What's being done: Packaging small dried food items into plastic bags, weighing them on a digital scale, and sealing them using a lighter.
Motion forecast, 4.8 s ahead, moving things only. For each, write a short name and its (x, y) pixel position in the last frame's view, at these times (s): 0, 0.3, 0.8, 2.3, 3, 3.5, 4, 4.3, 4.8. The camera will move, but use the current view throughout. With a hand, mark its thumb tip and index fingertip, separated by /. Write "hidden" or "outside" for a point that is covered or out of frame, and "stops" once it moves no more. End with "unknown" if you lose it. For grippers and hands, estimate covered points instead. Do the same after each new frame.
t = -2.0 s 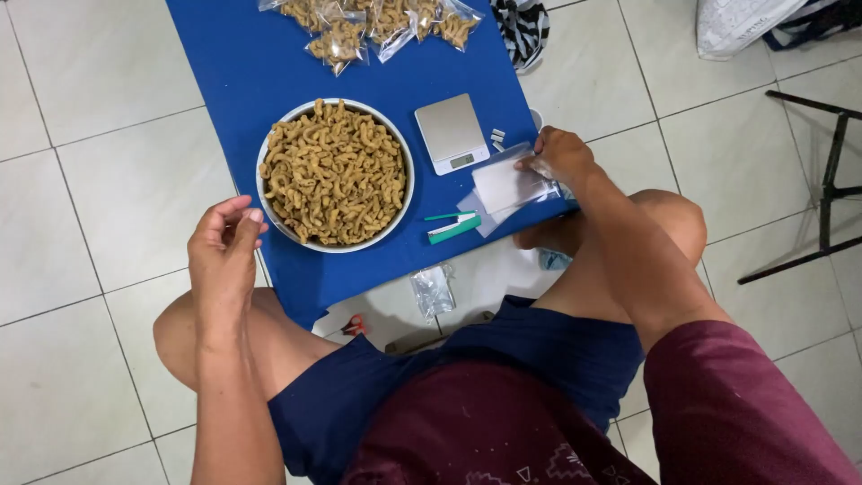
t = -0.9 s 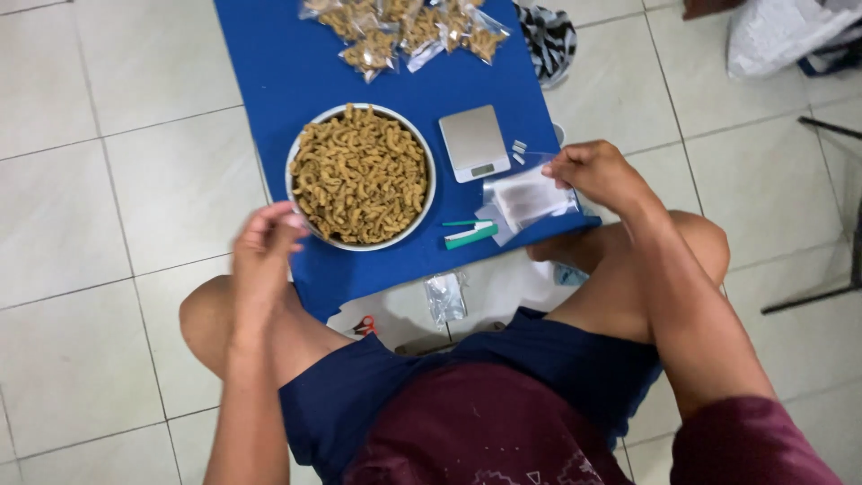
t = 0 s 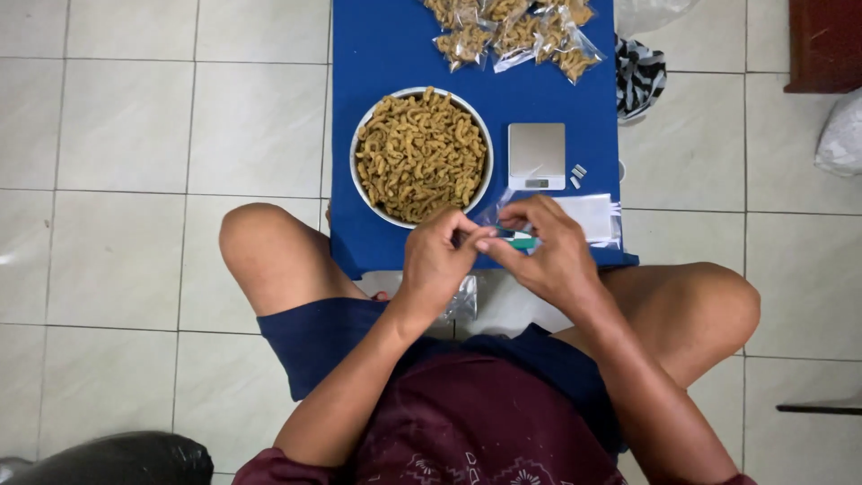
small clear plastic bag: (493, 216) (490, 212) (477, 216) (447, 248) (432, 265) (425, 254) (423, 245) (419, 236) (423, 235)
left hand: (496, 234)/(479, 238) (487, 239)/(469, 252) (476, 259)/(456, 265) (433, 242)/(421, 255) (431, 250)/(407, 261) (440, 277)/(436, 226) (442, 251)/(422, 217) (437, 241)/(414, 211) (441, 241)/(418, 209)
right hand: (482, 242)/(500, 217) (479, 244)/(484, 233) (462, 236)/(470, 242) (444, 267)/(448, 268) (436, 272)/(427, 266) (440, 265)/(442, 274) (510, 197)/(508, 183) (484, 214)/(493, 182) (500, 195)/(493, 171)

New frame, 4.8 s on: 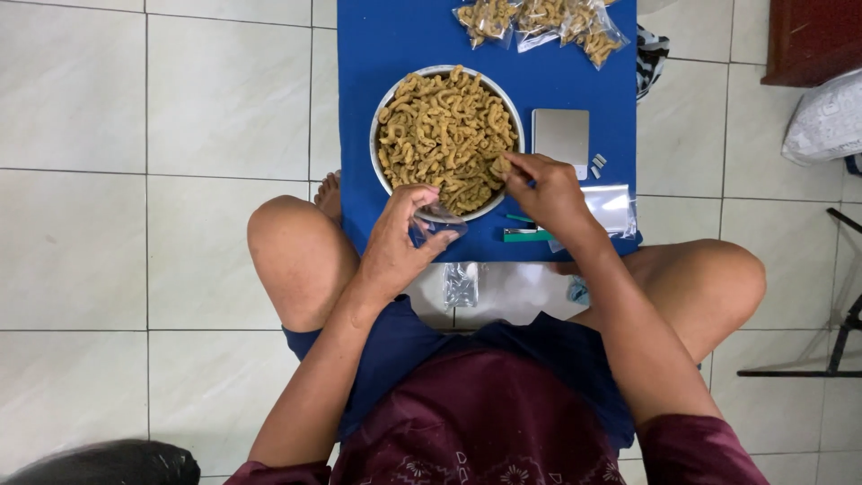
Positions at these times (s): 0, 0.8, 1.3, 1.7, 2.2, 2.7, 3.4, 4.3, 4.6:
small clear plastic bag: (439, 224) (441, 219) (430, 204) (425, 203) (426, 202) (428, 203) (439, 204) (451, 200) (448, 202)
first pinch of dried food pieces: (501, 167) (454, 219) (418, 207) (413, 207) (415, 205) (417, 206) hidden hidden hidden
second pinch of dried food pieces: hidden hidden hidden hidden hidden hidden (495, 171) (452, 195) (440, 203)
left hand: (457, 230)/(434, 196) (460, 231)/(439, 194) (450, 219)/(424, 179) (443, 216)/(417, 176) (444, 213)/(417, 176) (445, 213)/(418, 174) (452, 220)/(430, 181) (465, 221)/(442, 176) (461, 219)/(441, 174)
right hand: (508, 180)/(502, 156) (469, 231)/(451, 213) (492, 193)/(487, 170) (479, 190)/(475, 162) (480, 183)/(476, 158) (477, 180)/(472, 162) (501, 180)/(498, 170) (464, 191)/(459, 186) (457, 201)/(449, 192)

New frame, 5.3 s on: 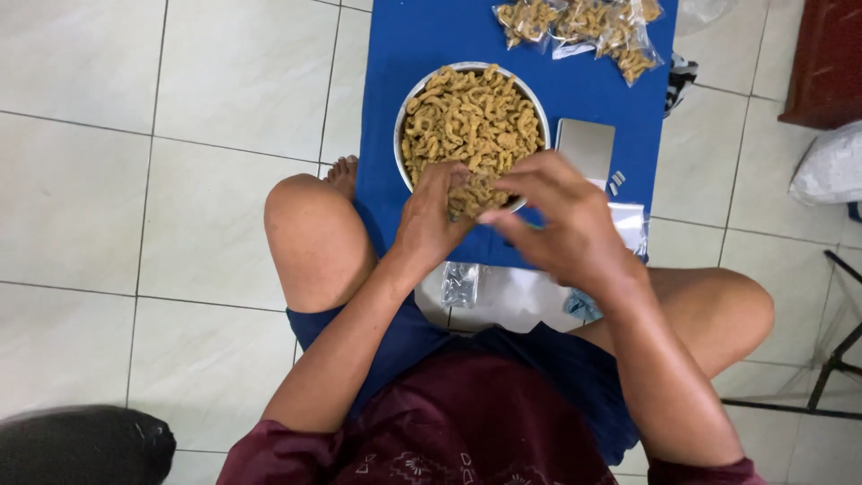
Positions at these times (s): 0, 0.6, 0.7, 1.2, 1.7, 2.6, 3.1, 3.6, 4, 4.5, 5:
small clear plastic bag: (473, 195) (497, 229) (497, 223) (492, 230) (484, 217) (454, 188) (444, 155) (447, 159) (450, 167) (463, 188) (472, 203)
third pinch of dried food pieces: hidden hidden hidden hidden hidden hidden hidden hidden (506, 185) (521, 176) (500, 197)
left hand: (480, 210)/(466, 169) (496, 248)/(497, 225) (493, 246)/(490, 216) (474, 201)/(498, 195) (485, 232)/(487, 211) (458, 207)/(460, 177) (451, 182)/(451, 160) (453, 184)/(453, 162) (456, 192)/(455, 167) (467, 211)/(468, 181) (472, 214)/(474, 183)
right hand: (485, 213)/(489, 191) (536, 211)/(539, 224) (541, 222)/(538, 227) (530, 229)/(526, 239) (519, 237)/(518, 247) (537, 174)/(529, 166) (490, 198)/(499, 171) (494, 196)/(493, 175) (506, 192)/(507, 179) (530, 189)/(527, 173) (526, 202)/(510, 193)

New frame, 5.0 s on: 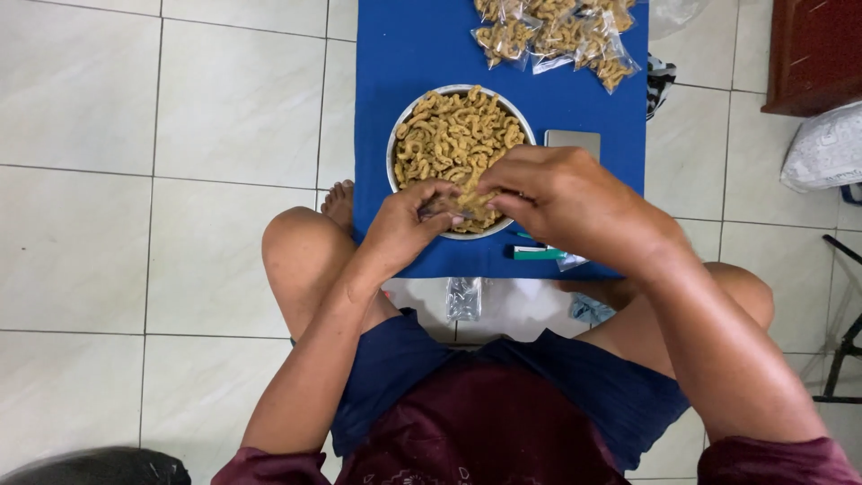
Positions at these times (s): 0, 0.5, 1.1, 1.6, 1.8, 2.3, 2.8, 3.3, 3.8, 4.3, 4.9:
small clear plastic bag: (455, 207) (459, 202) (462, 213) (475, 222) (478, 227) (475, 236) (479, 236) (476, 224) (488, 235) (478, 264) (477, 258)
left hand: (456, 219)/(455, 189) (452, 215)/(446, 184) (467, 234)/(466, 195) (485, 244)/(484, 210) (484, 242)/(485, 200) (483, 255)/(488, 206) (483, 255)/(485, 221) (479, 249)/(475, 212) (469, 213)/(474, 212) (461, 238)/(461, 236) (477, 274)/(481, 248)
right hand: (497, 199)/(481, 192) (490, 185)/(484, 180) (497, 195)/(489, 197) (508, 227)/(512, 220) (519, 221)/(518, 228) (513, 244)/(509, 244) (516, 244)/(501, 239) (517, 210)/(521, 149) (514, 210)/(505, 222) (489, 245)/(484, 249) (535, 227)/(520, 212)

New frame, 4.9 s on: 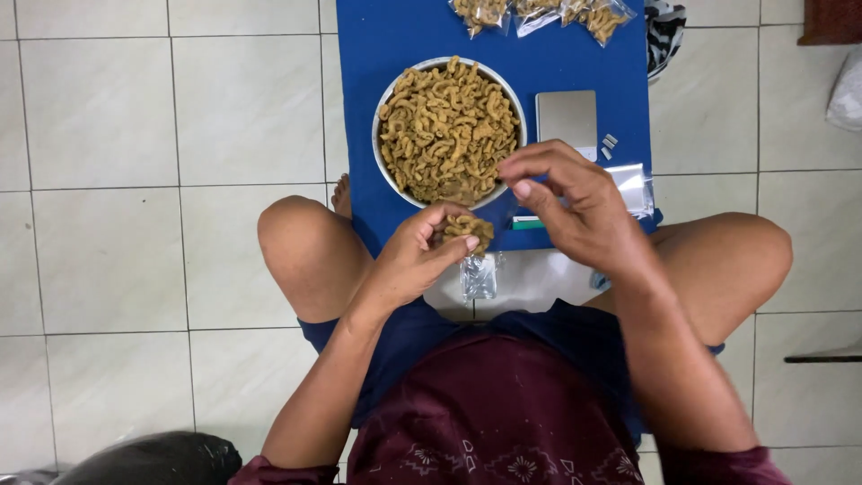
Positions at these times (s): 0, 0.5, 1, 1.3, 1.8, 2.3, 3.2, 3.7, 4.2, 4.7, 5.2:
small clear plastic bag: (467, 225) (453, 237) (446, 226) (440, 221) (461, 206) (481, 252) (559, 140) (570, 137) stops
left hand: (472, 242)/(476, 217) (463, 252)/(467, 227) (456, 242)/(455, 220) (449, 236)/(447, 216) (457, 214)/(446, 178) (467, 231)/(473, 239) (348, 129)/(352, 119) (362, 131)/(364, 122) (359, 137)/(361, 127) (348, 116)/(353, 107) (351, 92)/(359, 85)
right hand: (519, 186)/(502, 172) (473, 230)/(472, 230) (471, 180)/(475, 177) (487, 159)/(479, 138) (481, 190)/(481, 194) (481, 250)/(485, 233) (584, 136)/(588, 137) (529, 145)/(539, 148) (629, 121)/(633, 105) (642, 130)/(636, 134) (614, 135)/(618, 122)

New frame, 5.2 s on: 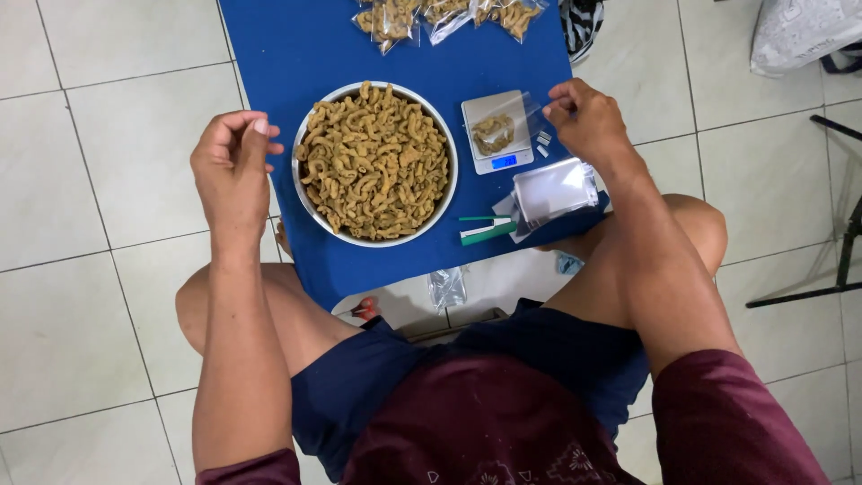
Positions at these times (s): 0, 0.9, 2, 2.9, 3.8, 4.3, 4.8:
small clear plastic bag: (500, 129) (500, 129) (500, 129) (500, 129) (499, 128) (537, 133) (409, 239)
left hand: (258, 128)/(265, 119) (265, 135)/(271, 129) (275, 138)/(279, 130) (279, 136)/(282, 130) (277, 137)/(281, 131) (357, 178)/(356, 162) (444, 254)/(447, 227)
right hand: (551, 114)/(553, 99) (546, 114)/(548, 93) (543, 116)/(544, 91) (542, 117)/(543, 91) (539, 117)/(541, 88) (558, 120)/(543, 84) (463, 224)/(449, 205)

